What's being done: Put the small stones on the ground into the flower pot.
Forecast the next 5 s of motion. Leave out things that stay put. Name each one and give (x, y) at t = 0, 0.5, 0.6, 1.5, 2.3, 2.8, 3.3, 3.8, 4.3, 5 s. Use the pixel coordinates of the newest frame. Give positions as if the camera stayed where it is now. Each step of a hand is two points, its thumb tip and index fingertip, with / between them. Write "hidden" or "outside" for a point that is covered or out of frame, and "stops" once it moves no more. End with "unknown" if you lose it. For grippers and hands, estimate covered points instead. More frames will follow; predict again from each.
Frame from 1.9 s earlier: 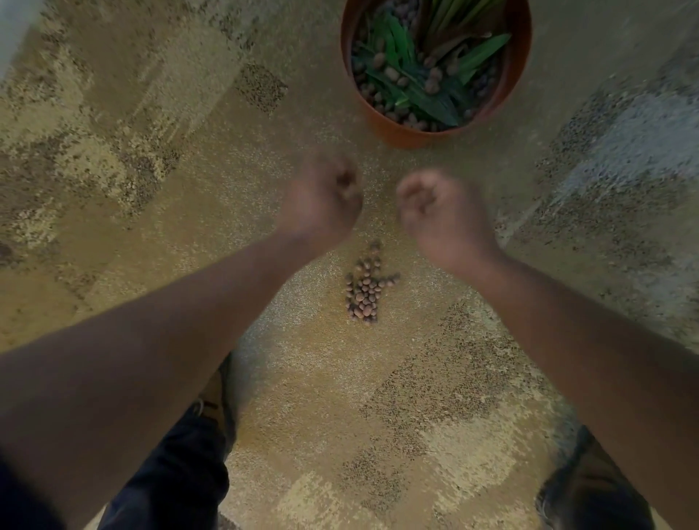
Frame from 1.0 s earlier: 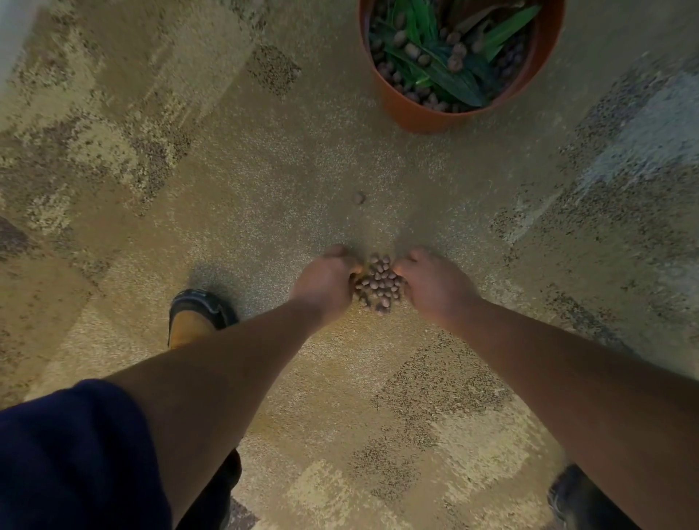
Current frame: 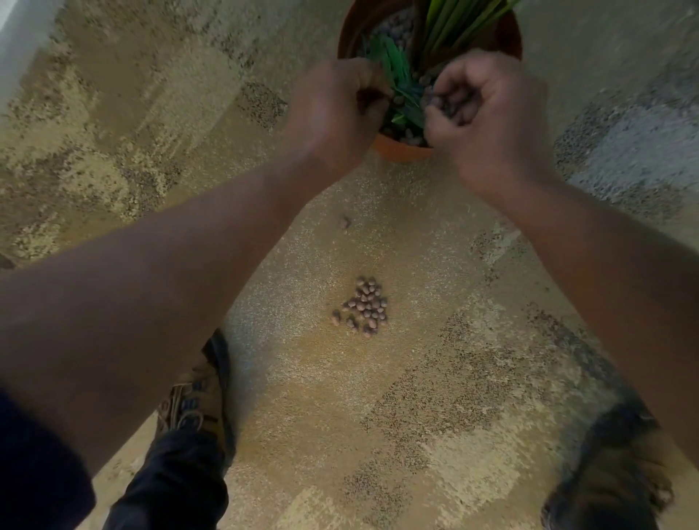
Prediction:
handful of brown pebbles: hidden hidden hidden (344, 308) (361, 95) (374, 107) hidden hidden hidden hidden
handful of brown pebbles: hidden hidden hidden (378, 310) (420, 232) (446, 129) hidden hidden hidden hidden
handful of brown pebbles: hidden hidden hidden hidden hidden (362, 302) (362, 302) (359, 313) (357, 312) (375, 108)
handful of brown pebbles: hidden hidden hidden hidden hidden (375, 321) (375, 321) (378, 327) (379, 331) (467, 129)
left hand: (378, 96)/(387, 90) (349, 227)/(356, 202) (350, 247)/(359, 221) (336, 313)/(343, 312) (363, 101)/(378, 89) (370, 116)/(376, 89) (354, 312)/(374, 283) (353, 312)/(366, 302) (348, 313)/(360, 307) (384, 116)/(389, 106)
right hand: (431, 109)/(434, 99) (400, 239)/(387, 231) (388, 273)/(375, 250) (382, 318)/(375, 291) (414, 226)/(412, 227) (431, 130)/(425, 116) (383, 321)/(382, 299) (382, 326)/(376, 318) (389, 338)/(374, 328) (447, 129)/(449, 115)

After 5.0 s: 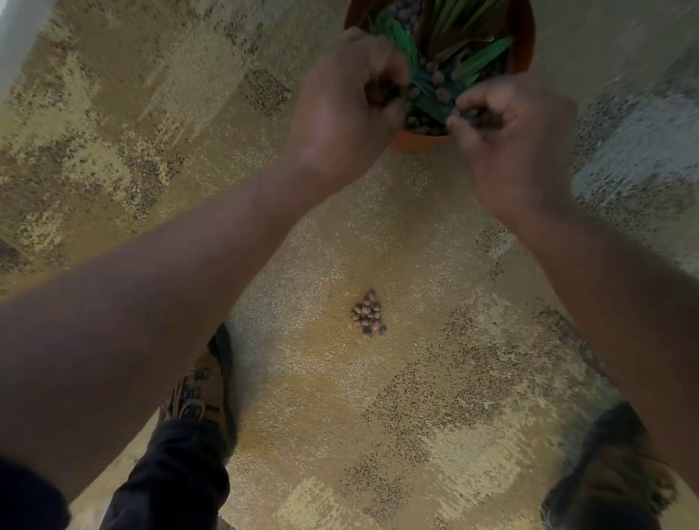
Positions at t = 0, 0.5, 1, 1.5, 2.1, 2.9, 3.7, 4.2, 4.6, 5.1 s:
handful of brown pebbles: (369, 313) (369, 313) (370, 321) (366, 323) (366, 318) (420, 93) hidden hidden hidden hidden
left hand: (390, 103)/(396, 92) (376, 143)/(377, 130) (356, 323)/(375, 295) (346, 309)/(361, 307) (344, 308)/(353, 304) (398, 95)/(390, 76) (361, 322)/(369, 312) (360, 311)/(370, 314) (355, 318)/(363, 321) (375, 320)/(385, 317)
right hand: (455, 117)/(457, 102) (440, 158)/(430, 143) (362, 336)/(377, 312) (372, 331)/(365, 326) (388, 330)/(379, 318) (440, 105)/(446, 84) (374, 329)/(375, 319) (379, 331)/(377, 322) (383, 329)/(381, 322) (387, 323)/(387, 316)

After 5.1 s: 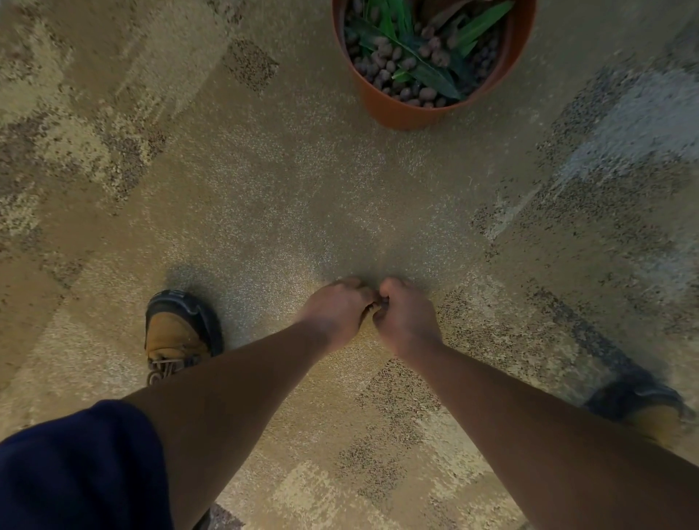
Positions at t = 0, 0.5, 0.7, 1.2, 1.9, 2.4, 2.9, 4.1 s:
handful of brown pebbles: (369, 306) (338, 233) (360, 140) hidden hidden hidden hidden hidden
small brown pebble: hidden (358, 279) (358, 279) (358, 279) (362, 297) (340, 293) (283, 241) hidden
small brown pebble: hidden (377, 295) (377, 295) (377, 295) (375, 300) (362, 295) hidden hidden
left hand: (369, 304)/(379, 301) (347, 235)/(354, 233) (371, 139)/(378, 126) (383, 127)/(393, 101) (359, 301)/(357, 302) (334, 293)/(337, 297) (292, 236)/(283, 244) (374, 78)/(383, 52)
right hand: (381, 307)/(381, 299) (380, 304)/(379, 294) (392, 214)/(396, 204) (426, 145)/(433, 127) (375, 303)/(378, 302) (370, 297)/(365, 286) (418, 245)/(427, 250) (450, 75)/(459, 43)

